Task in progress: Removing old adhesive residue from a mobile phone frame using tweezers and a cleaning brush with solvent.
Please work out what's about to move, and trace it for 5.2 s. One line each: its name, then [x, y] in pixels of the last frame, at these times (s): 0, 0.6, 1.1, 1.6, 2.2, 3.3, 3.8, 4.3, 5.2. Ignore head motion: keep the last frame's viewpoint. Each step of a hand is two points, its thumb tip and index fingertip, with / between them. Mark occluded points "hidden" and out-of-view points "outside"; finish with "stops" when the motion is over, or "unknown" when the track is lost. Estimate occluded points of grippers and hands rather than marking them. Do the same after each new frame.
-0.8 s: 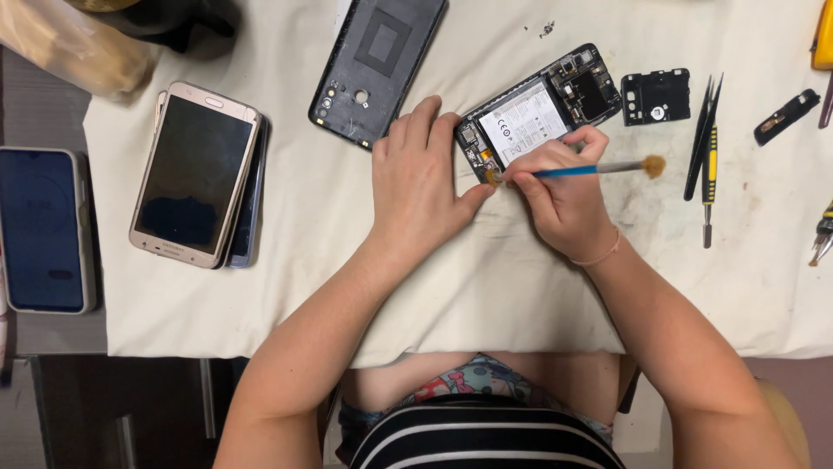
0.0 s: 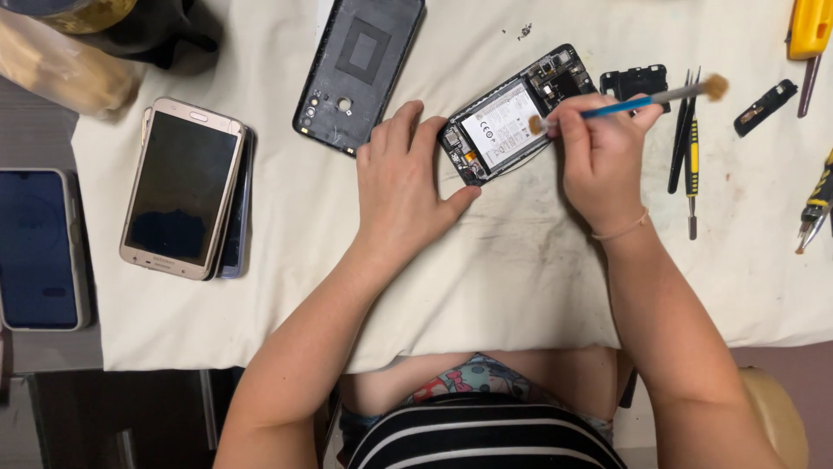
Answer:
blue-handled double-ended cleaning brush: [627, 104] [691, 60] [651, 69] [691, 51] outside [482, 90] [547, 210] [565, 216] [703, 127]
left hand: [476, 195]/[441, 122] [475, 194]/[442, 122] [477, 191]/[440, 124] [492, 189]/[455, 113] [487, 188]/[451, 114] [487, 193]/[431, 128] [474, 195]/[435, 127] [477, 192]/[440, 120] [478, 190]/[442, 123]
right hand: [572, 108]/[550, 140] [635, 81]/[598, 103] [606, 91]/[579, 118] [643, 68]/[612, 94] [573, 17]/[551, 44] [457, 103]/[460, 132] [484, 196]/[482, 193] [510, 183]/[511, 181] [624, 113]/[620, 114]

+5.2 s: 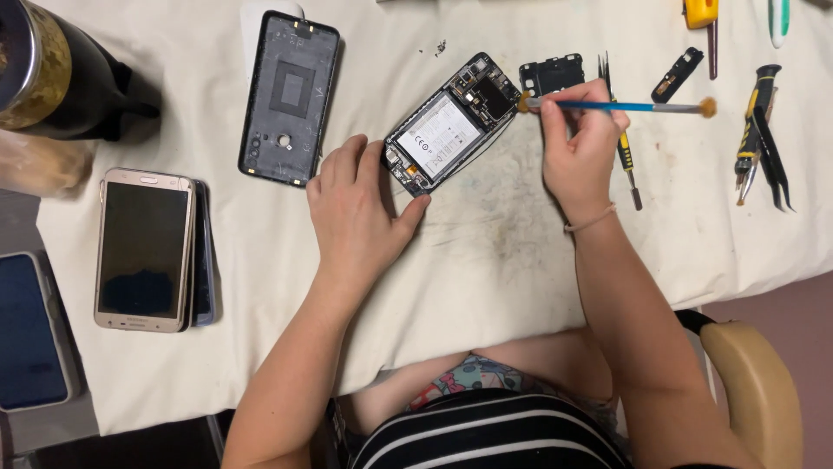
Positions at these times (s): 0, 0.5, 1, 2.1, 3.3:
blue-handled double-ended cleaning brush: [617, 107] [560, 85] [556, 81] [518, 41] [590, 35]
right hand: [545, 106]/[542, 107] [506, 99]/[497, 105] [501, 95]/[494, 106] [472, 68]/[463, 96] [530, 58]/[518, 79]

